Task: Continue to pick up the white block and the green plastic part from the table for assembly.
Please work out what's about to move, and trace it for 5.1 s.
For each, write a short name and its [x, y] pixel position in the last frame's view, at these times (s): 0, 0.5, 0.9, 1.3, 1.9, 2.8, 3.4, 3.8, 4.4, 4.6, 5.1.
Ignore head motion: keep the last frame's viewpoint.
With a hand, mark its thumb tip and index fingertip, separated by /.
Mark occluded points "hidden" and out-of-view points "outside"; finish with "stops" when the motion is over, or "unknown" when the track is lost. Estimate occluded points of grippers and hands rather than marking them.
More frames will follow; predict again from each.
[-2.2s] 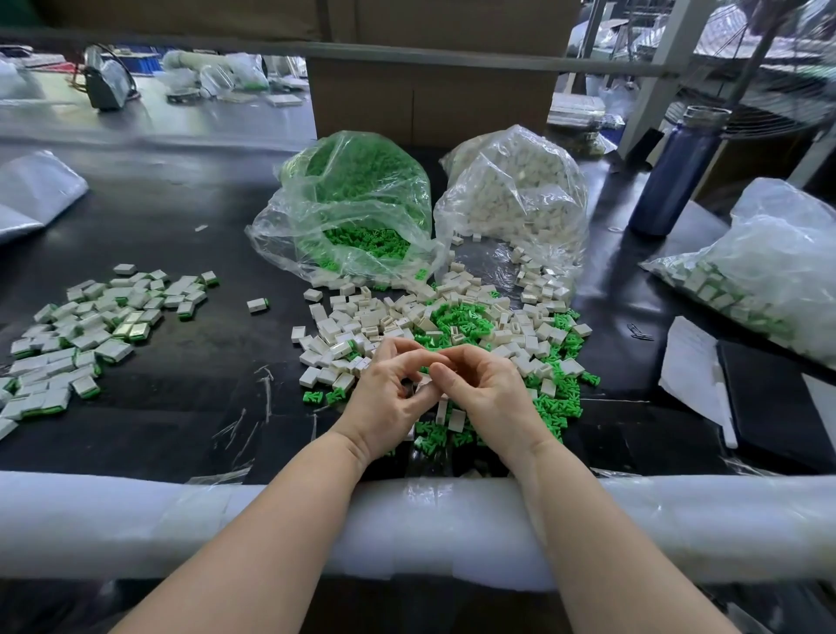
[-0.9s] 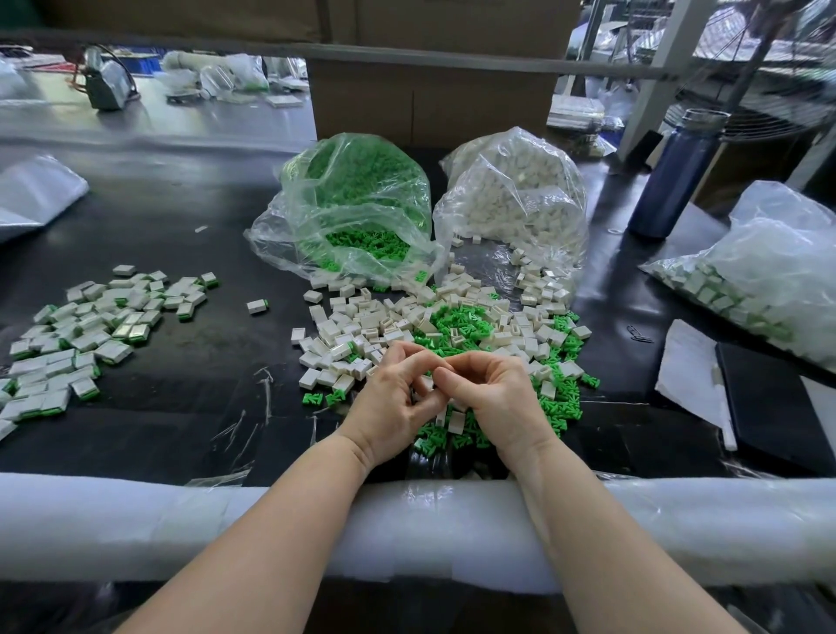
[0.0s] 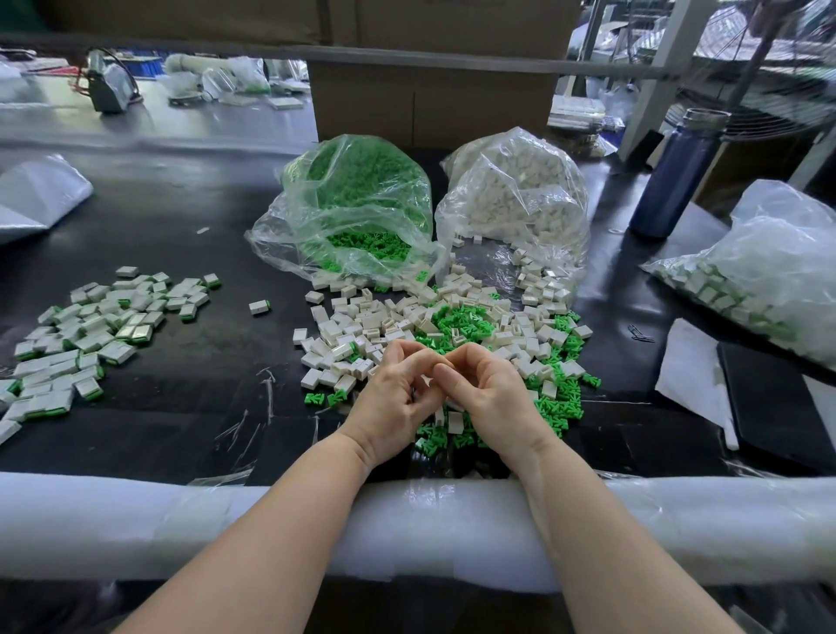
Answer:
small white block: [427, 380] [428, 381] [430, 383] [430, 382] [429, 381] [429, 382] [429, 382] [429, 381] [429, 381] [429, 381] [426, 364]
left hand: [447, 383]/[458, 378] [449, 385]/[458, 377] [449, 387]/[455, 382] [448, 387]/[455, 381] [450, 387]/[457, 382] [451, 387]/[457, 383] [451, 387]/[456, 383] [450, 384]/[454, 383] [454, 386]/[456, 384] [452, 385]/[456, 383] [433, 366]/[440, 357]

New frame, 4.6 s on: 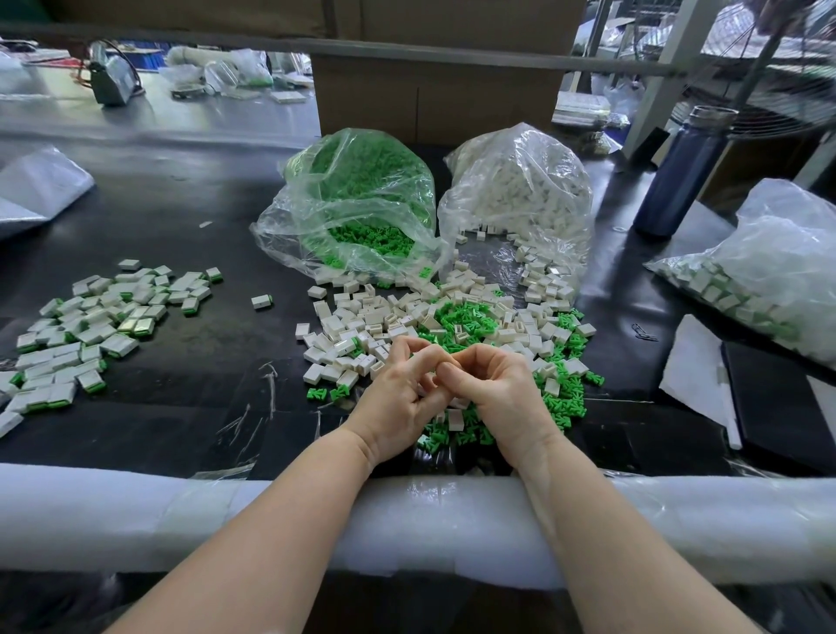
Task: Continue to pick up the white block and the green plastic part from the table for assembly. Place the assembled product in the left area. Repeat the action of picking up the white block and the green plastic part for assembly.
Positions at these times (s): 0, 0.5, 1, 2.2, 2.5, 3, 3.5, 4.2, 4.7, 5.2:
small white block: [432, 378] [429, 360] [421, 353] hidden hidden hidden hidden hidden hidden hidden
left hand: [455, 382]/[459, 380] [436, 363]/[443, 353] [432, 357]/[437, 334] [466, 393]/[464, 362] [458, 389]/[455, 371] [444, 376]/[443, 340] [430, 362]/[415, 357] [435, 367]/[426, 361] [439, 368]/[419, 362] [430, 362]/[432, 350]
right hand: [433, 368]/[440, 374] [440, 361]/[435, 356] [459, 357]/[453, 345] [501, 324]/[477, 352] [492, 326]/[469, 359] [448, 359]/[451, 342] [453, 360]/[455, 349] [458, 360]/[457, 357] [464, 355]/[457, 346] [455, 356]/[453, 351]

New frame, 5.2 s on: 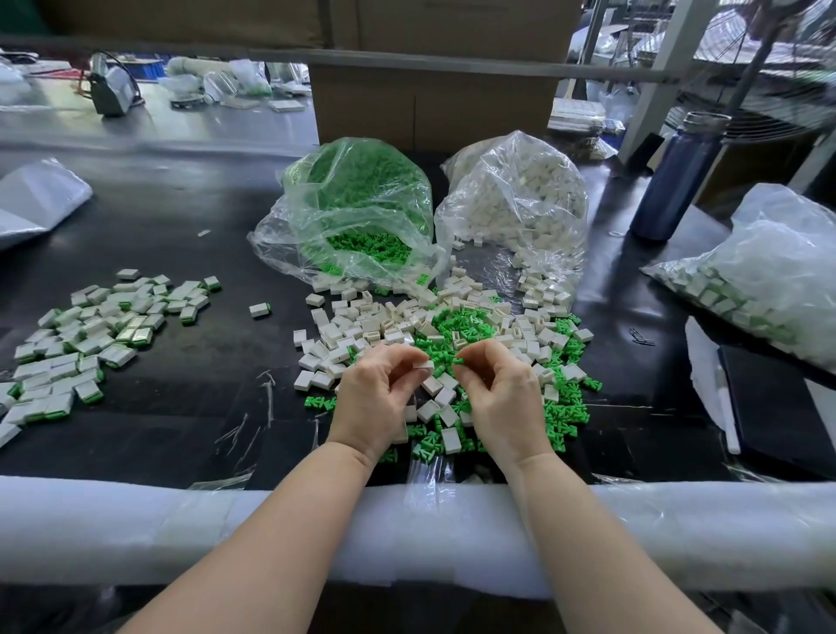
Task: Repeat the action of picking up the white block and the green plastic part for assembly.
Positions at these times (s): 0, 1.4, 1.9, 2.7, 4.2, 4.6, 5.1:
left hand: [428, 369]/[429, 357] [427, 377]/[441, 372] [427, 372]/[438, 365] [432, 376]/[440, 365] [436, 369]/[439, 370] [437, 373]/[436, 361] [432, 369]/[437, 377]
right hand: [453, 363]/[451, 358] [437, 380]/[436, 374] [439, 371]/[437, 365] [439, 370]/[441, 367] [439, 367]/[438, 375] [444, 365]/[440, 365] [438, 365]/[437, 375]

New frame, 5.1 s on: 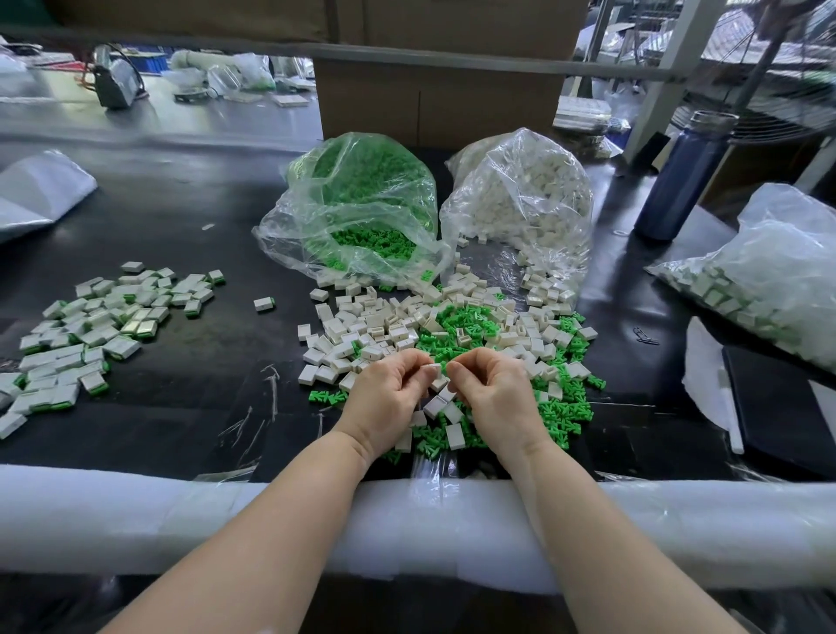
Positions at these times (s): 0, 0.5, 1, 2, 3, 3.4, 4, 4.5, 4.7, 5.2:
small green plastic part: [444, 367] [445, 368] [448, 368] hidden hidden [426, 367] hidden hidden hidden hidden
left hand: [436, 365]/[441, 373] [437, 367]/[442, 371] [450, 383]/[441, 360] [437, 371]/[440, 371] [442, 371]/[450, 363] [449, 376]/[457, 367] [450, 385]/[460, 373] stops
right hand: [442, 360]/[442, 371] [441, 363]/[441, 372] [447, 361]/[448, 363] [439, 369]/[442, 378] [434, 360]/[420, 363] [432, 368]/[425, 362] [433, 371]/[423, 367] stops

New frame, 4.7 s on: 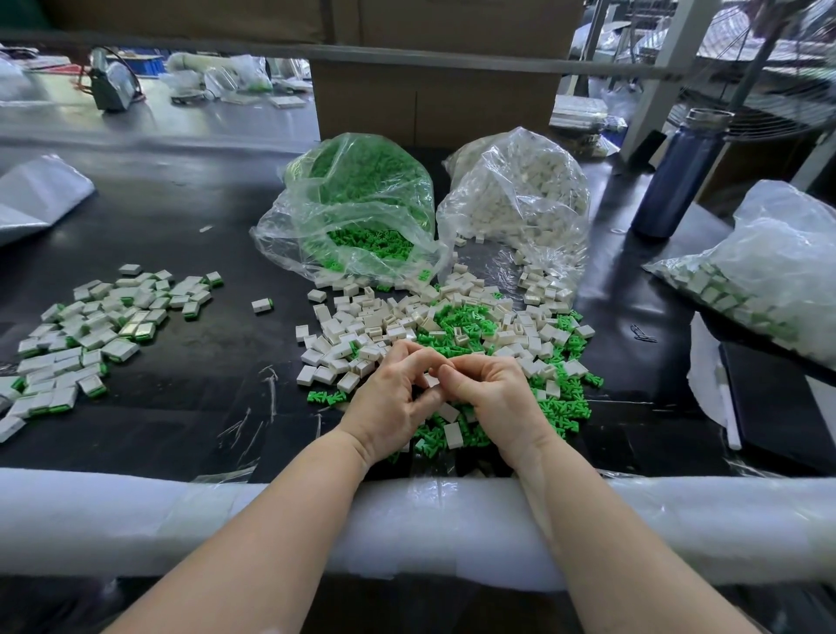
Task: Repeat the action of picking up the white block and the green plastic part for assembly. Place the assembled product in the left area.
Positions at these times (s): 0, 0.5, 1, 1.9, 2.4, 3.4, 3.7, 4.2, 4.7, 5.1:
left hand: [450, 385]/[457, 377] [449, 383]/[455, 377] [450, 383]/[456, 377] [444, 367]/[446, 359] [442, 370]/[442, 362] [387, 349]/[383, 323] [381, 353]/[367, 330] [401, 359]/[393, 344] [418, 373]/[414, 360] [433, 372]/[426, 359]
right hand: [433, 370]/[422, 369] [432, 369]/[421, 370] [432, 369]/[424, 373] [440, 356]/[431, 346] [439, 363]/[442, 365] [461, 352]/[460, 354] [463, 352]/[460, 357] [468, 357]/[463, 356] [464, 361]/[456, 356] [457, 360]/[441, 347]

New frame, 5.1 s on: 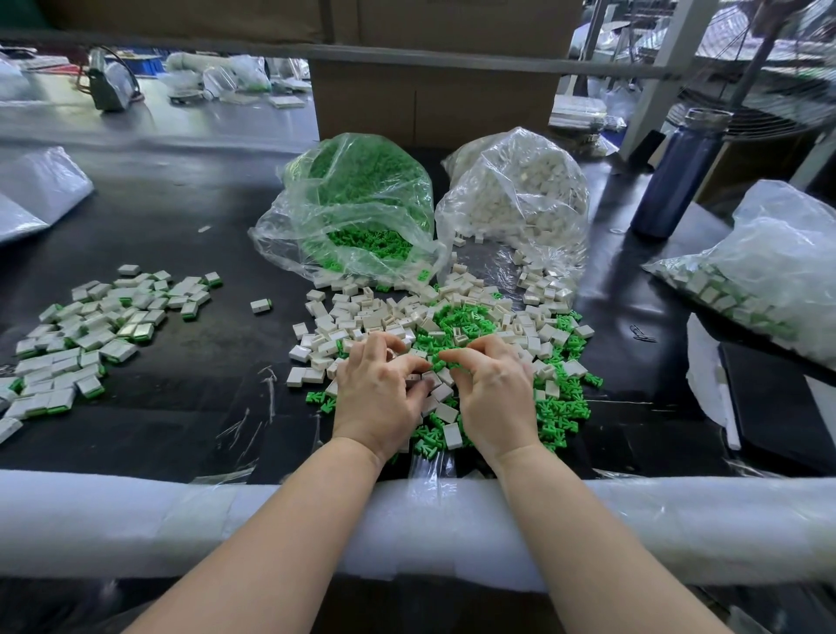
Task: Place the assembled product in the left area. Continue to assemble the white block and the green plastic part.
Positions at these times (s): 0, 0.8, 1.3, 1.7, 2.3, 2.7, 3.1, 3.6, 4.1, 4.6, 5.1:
small green plastic part: hidden hidden hidden hidden hidden hidden hidden [460, 359] [455, 354] [447, 361] [444, 374]
left hand: [432, 372]/[425, 359] [476, 407]/[455, 395] [483, 426]/[456, 384] [464, 391]/[452, 364] [437, 369]/[442, 354] [437, 370]/[440, 361] [436, 370]/[438, 360] [434, 367]/[436, 359] [437, 373]/[442, 360] [434, 371]/[440, 365] [433, 376]/[444, 367]
right hand: [456, 360]/[440, 347] [476, 357]/[467, 353] [478, 357]/[471, 353] [470, 364]/[466, 356] [460, 359]/[461, 351] [461, 361]/[465, 353] [462, 362]/[463, 362] [459, 358]/[460, 355] [452, 361]/[451, 353] [445, 364]/[442, 363] [443, 374]/[445, 362]

